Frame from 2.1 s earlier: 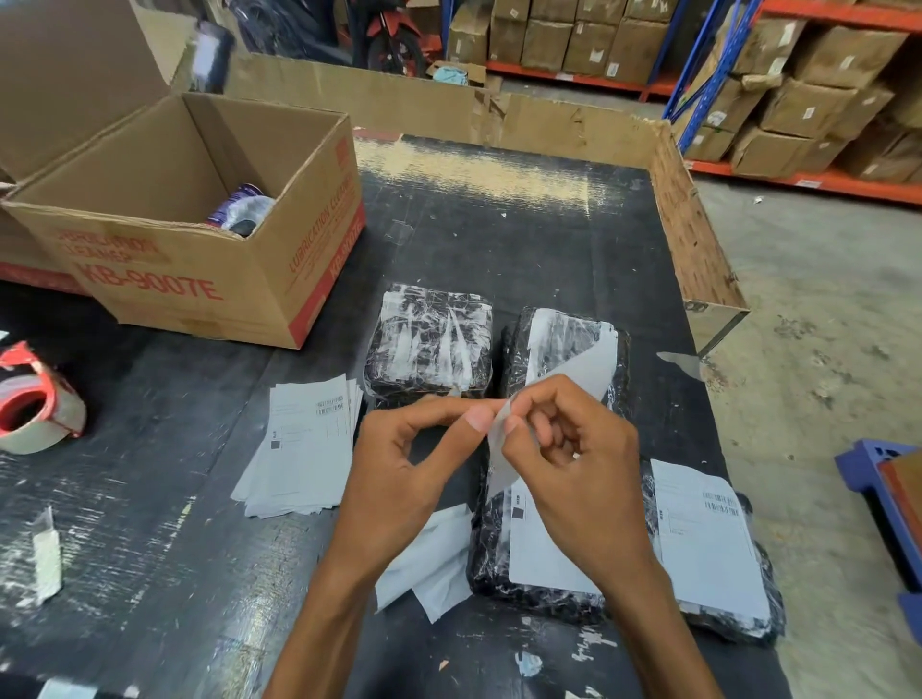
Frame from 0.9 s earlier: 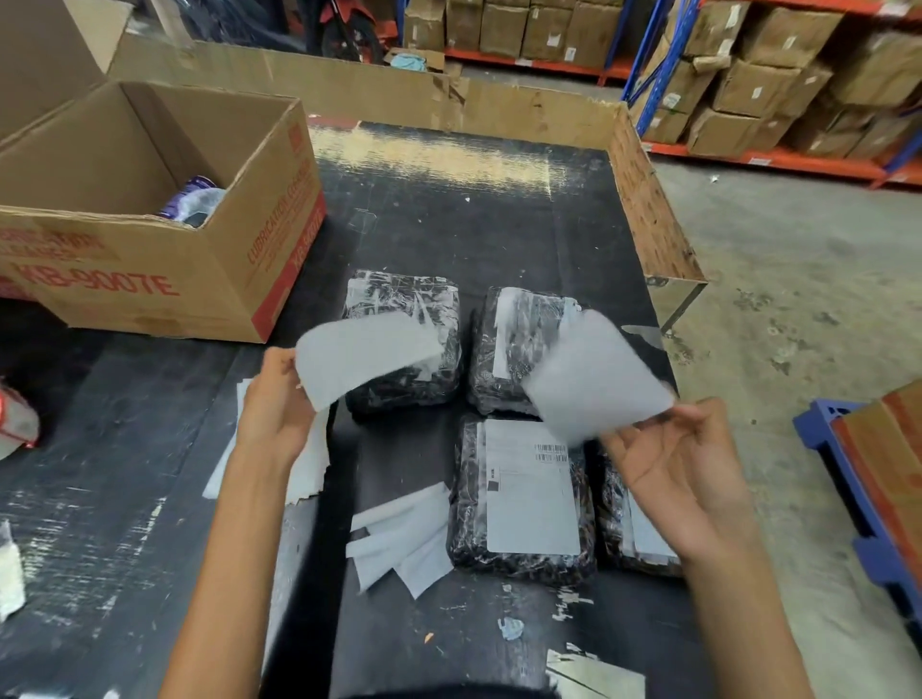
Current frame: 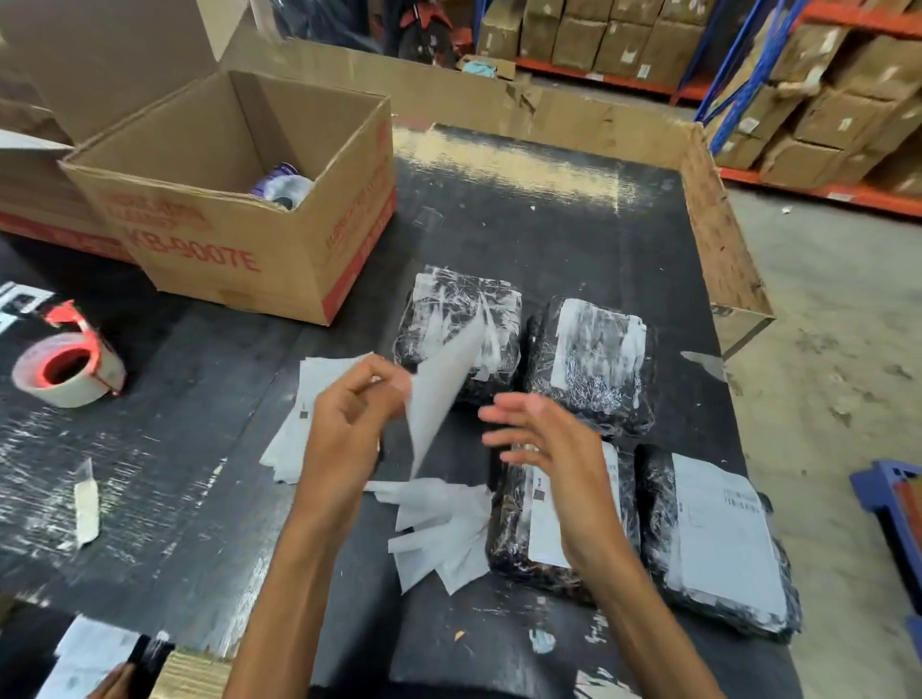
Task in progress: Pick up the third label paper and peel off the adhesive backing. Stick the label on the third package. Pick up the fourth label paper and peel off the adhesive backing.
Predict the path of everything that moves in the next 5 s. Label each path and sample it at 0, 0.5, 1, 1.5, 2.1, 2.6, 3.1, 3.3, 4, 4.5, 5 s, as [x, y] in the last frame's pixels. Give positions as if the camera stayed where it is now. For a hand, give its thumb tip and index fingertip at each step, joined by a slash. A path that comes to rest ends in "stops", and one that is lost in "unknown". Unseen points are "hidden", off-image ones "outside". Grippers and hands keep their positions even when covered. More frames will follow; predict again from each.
white shipping label: [439, 385] [566, 349] [639, 316] [615, 341] [603, 349] [607, 350] [733, 419] [761, 490] [746, 501] stops
white shipping label: [320, 411] [320, 411] [320, 411] [320, 411] [320, 411] [320, 411] [320, 411] [320, 411] [320, 411] [342, 407] [336, 359]
black plastic-wrapped package: [594, 362] [594, 362] [594, 362] [594, 362] [594, 362] [622, 354] [748, 430] [774, 504] [741, 512] stops
left hand: [407, 382]/[405, 404] [562, 460]/[497, 336] [581, 341]/[571, 369] [566, 347]/[557, 366] [592, 325]/[584, 293] [574, 332]/[546, 296] [677, 407]/[635, 342] [713, 479]/[663, 407] [381, 437]/[374, 404] [328, 457]/[301, 430] [316, 401]/[338, 399]
right hand: [519, 396]/[495, 404] [598, 348]/[594, 349] [661, 300]/[650, 305] [624, 342]/[632, 348] [618, 334]/[622, 307] [636, 341]/[661, 312] [769, 404]/[790, 357] [795, 475]/[809, 433] [448, 417]/[443, 405] [377, 430]/[382, 435] [395, 392]/[396, 396]

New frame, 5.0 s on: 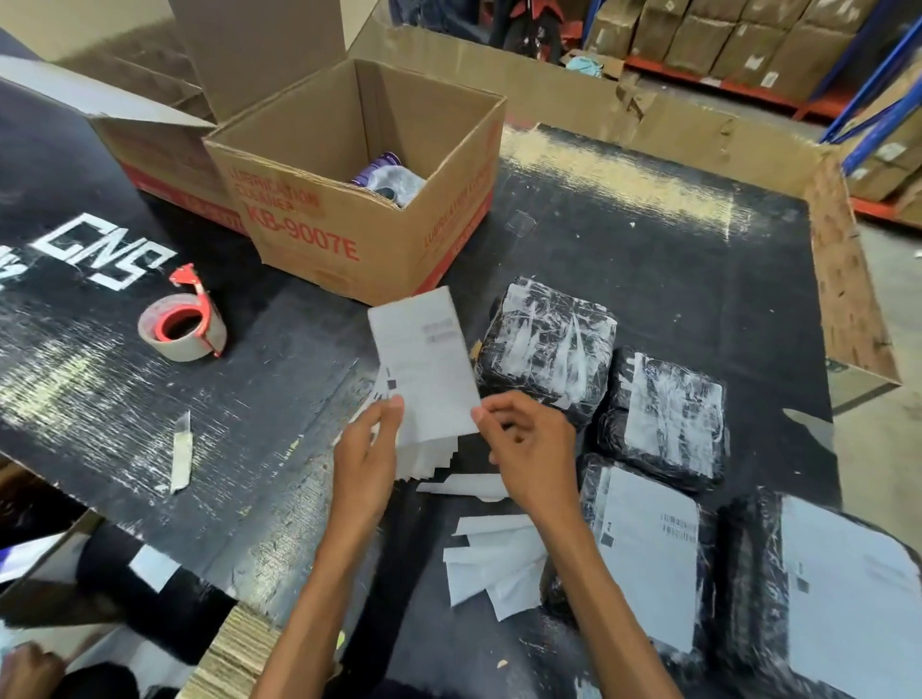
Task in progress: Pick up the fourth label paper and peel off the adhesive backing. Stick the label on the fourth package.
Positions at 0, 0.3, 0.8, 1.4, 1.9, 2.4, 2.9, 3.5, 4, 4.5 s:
white shipping label: [424, 363] [501, 345] [548, 338] [588, 369] [643, 420] [601, 415] [508, 392] [461, 364] [579, 429] [594, 365]
translucent label backing paper: hidden hidden hidden hidden [636, 418] [658, 387] [646, 455] [509, 488] [517, 483] [526, 477]
left hand: [399, 402]/[419, 402] [472, 359]/[485, 342] [519, 357]/[532, 335] [554, 384]/[552, 379] [599, 414]/[629, 409] [563, 394]/[583, 413] [459, 352]/[480, 364] [405, 342]/[425, 354] [575, 473]/[576, 480] [555, 394]/[546, 398]
right hand: [477, 407]/[477, 412] [574, 398]/[562, 397] [628, 425]/[620, 433] [641, 435]/[634, 431] [624, 425]/[623, 429] [619, 440]/[621, 453] [749, 482]/[751, 495] [487, 550]/[477, 542] [621, 405]/[582, 414] [637, 344]/[622, 338]

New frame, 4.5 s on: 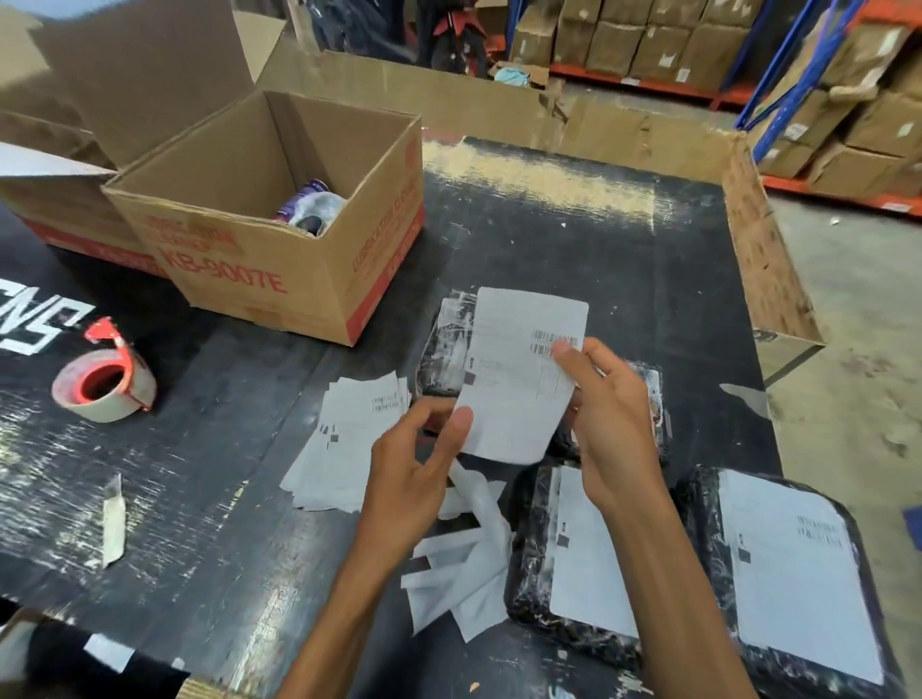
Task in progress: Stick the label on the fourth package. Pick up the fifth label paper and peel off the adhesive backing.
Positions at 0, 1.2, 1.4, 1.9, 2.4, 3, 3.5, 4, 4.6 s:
white shipping label: [519, 372] [485, 337] [489, 336] [563, 334] [630, 542] [604, 562] stops
white shipping label: [353, 435] [353, 435] [353, 435] [353, 435] [353, 435] [353, 435] [368, 423] [434, 349] [484, 343]
black plastic-wrapped package: [455, 343] [455, 343] [482, 337] [572, 340] [633, 555] [595, 565] stops
left hand: [477, 407]/[476, 411] [479, 317]/[481, 286] [471, 316]/[459, 277] [503, 316]/[471, 259] [575, 510]/[543, 446] [337, 467]/[324, 432] [352, 464]/[327, 436] [408, 369]/[421, 346] [455, 361]/[472, 335]
right hand: [556, 346]/[542, 342] [503, 324]/[514, 294] [508, 327]/[533, 292] [578, 331]/[623, 275] [632, 528]/[660, 479] [388, 450]/[419, 454] [420, 427]/[416, 432] [510, 399]/[496, 398] [557, 433]/[550, 442]

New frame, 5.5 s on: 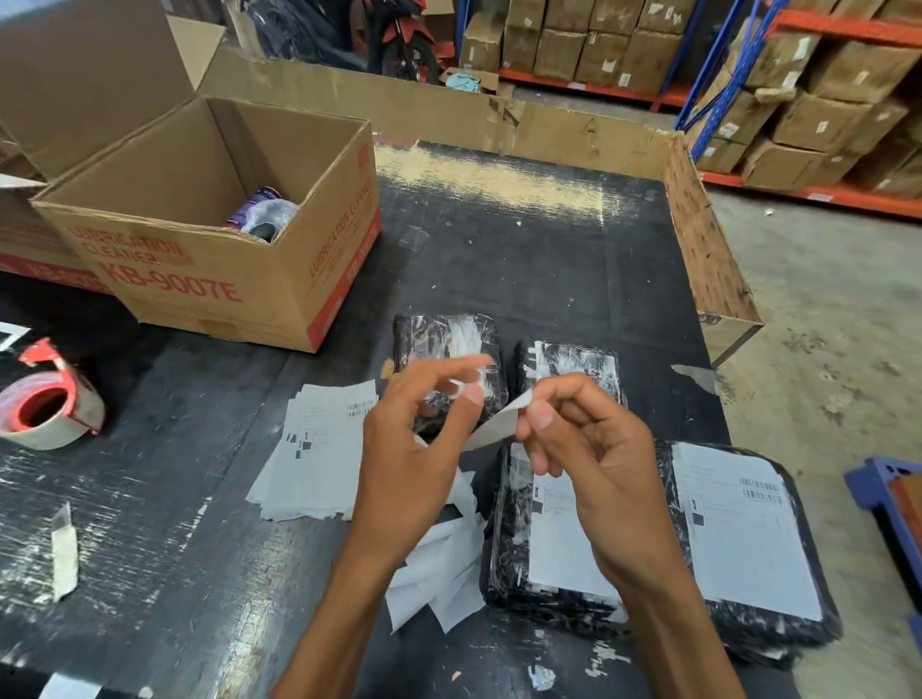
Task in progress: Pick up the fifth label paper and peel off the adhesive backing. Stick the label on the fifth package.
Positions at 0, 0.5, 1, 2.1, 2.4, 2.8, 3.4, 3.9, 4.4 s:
white shipping label: [497, 424] [573, 391] [486, 396] [335, 395] [481, 415] [597, 355] [584, 366] [580, 380] [575, 384]
translucent label backing paper: hidden [574, 391] [525, 399] [404, 508] stops
left hand: [474, 383]/[482, 356] [515, 411]/[527, 400] [438, 383]/[462, 388] [296, 386]/[312, 394] [468, 441]/[478, 448] [569, 425]/[511, 356] [541, 381]/[534, 404] [540, 392]/[523, 398] [562, 369]/[547, 334]
right hand: [533, 408]/[522, 414] [533, 411]/[528, 423] [562, 427]/[564, 452] [404, 533]/[398, 523] [521, 385]/[498, 403] [642, 340]/[632, 341] [600, 358]/[601, 351] [609, 374]/[628, 336] [588, 361]/[608, 341]

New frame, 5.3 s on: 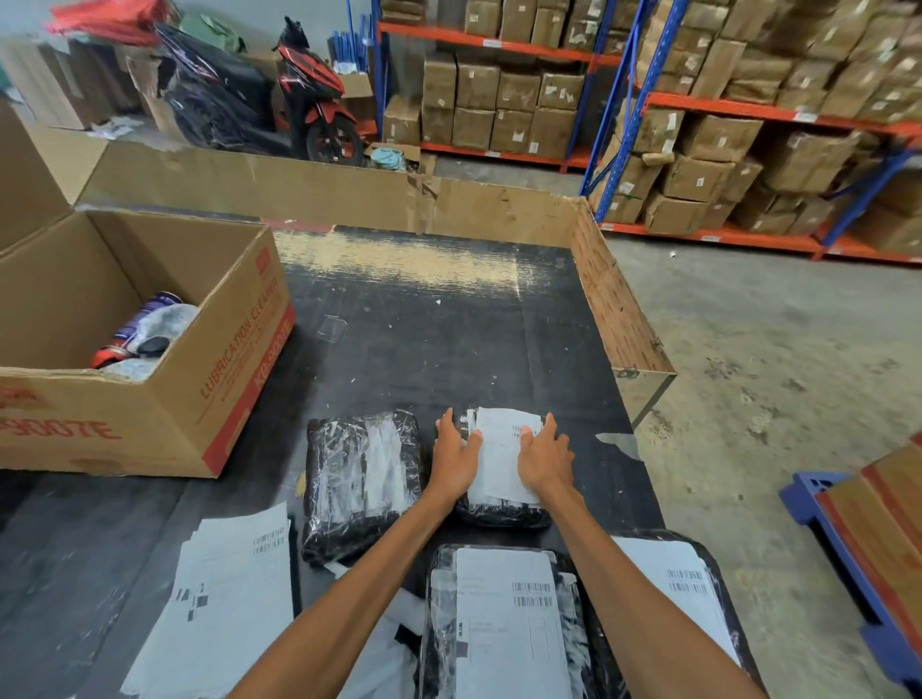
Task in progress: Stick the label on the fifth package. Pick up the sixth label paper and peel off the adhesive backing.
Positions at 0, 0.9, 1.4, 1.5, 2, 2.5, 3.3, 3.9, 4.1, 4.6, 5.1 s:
white shipping label: [503, 455] [676, 598] [691, 599] stops
white shipping label: [235, 598] [235, 598] [235, 598] [235, 598] [232, 586] [241, 514] [345, 433] [421, 529] [457, 509] [380, 532] [335, 494]
black plastic-wrapped package: [503, 470] [678, 628] [683, 604] stops
translucent label backing paper: hidden hidden hidden hidden hidden hidden hidden hidden [469, 490] [438, 484] [473, 546]
left hand: [480, 433]/[448, 413] [635, 553]/[576, 496] [307, 569]/[305, 519] [237, 604]/[233, 565] [208, 655]/[190, 619] [218, 559]/[250, 547] [306, 472]/[329, 441] [363, 534]/[406, 525] [375, 547]/[405, 530] [327, 511]/[363, 518] [261, 487]/[269, 505]
right hand: [531, 428]/[557, 415] [718, 566]/[731, 526] [398, 552]/[398, 512] [318, 580]/[321, 571] [283, 591]/[285, 596] [302, 540]/[295, 547] [425, 547]/[415, 564] [408, 547]/[401, 557] [410, 540]/[407, 558] [429, 567]/[438, 581] [555, 555]/[567, 582]

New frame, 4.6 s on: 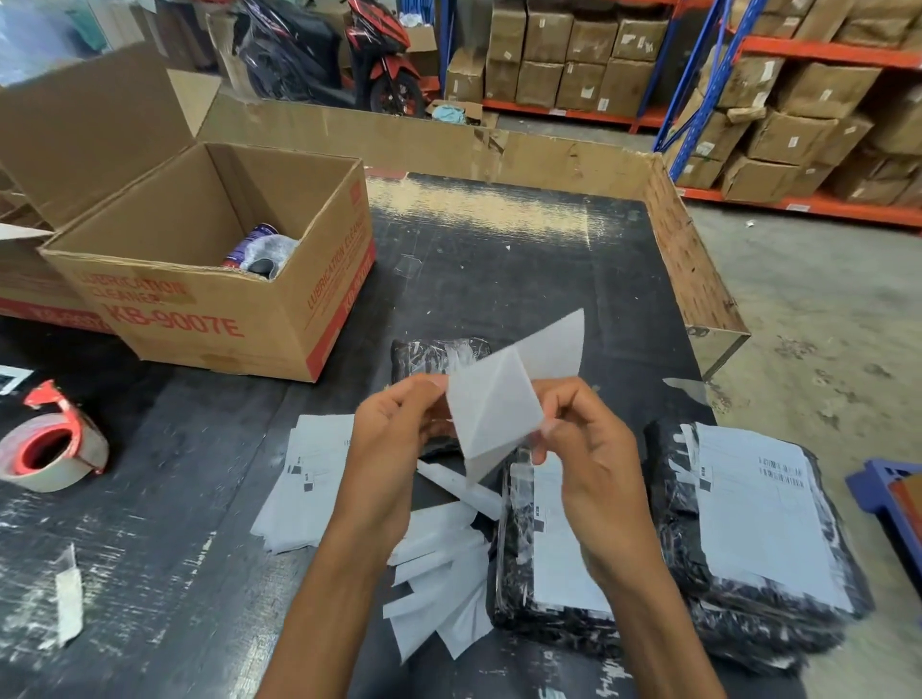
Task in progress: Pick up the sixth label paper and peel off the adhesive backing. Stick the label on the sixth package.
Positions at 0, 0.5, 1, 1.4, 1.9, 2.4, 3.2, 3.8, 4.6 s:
white shipping label: [487, 401] [427, 394] [316, 416] [380, 451] [482, 419] [448, 380] [445, 377] [444, 381] [576, 461]
black plastic-wrapped package: [436, 368] [436, 368] [436, 368] [436, 368] [436, 368] [436, 368] [436, 368] [434, 381] [594, 489]
translucent label backing paper: [530, 378] [565, 428] [428, 516] [292, 618] stops
left hand: [440, 381]/[469, 393] [367, 378]/[375, 392] [282, 397]/[308, 398] [346, 419]/[355, 439] [485, 509]/[466, 427] [409, 408]/[403, 449] [422, 391]/[404, 415] [424, 362]/[403, 332] [535, 425]/[488, 368]
right hand: [539, 419]/[543, 437] [645, 432]/[661, 446] [399, 592]/[402, 576] [442, 526]/[433, 519] [497, 395]/[485, 391] [470, 365]/[461, 360] [459, 368]/[484, 338] [444, 358]/[460, 329] [617, 421]/[648, 361]

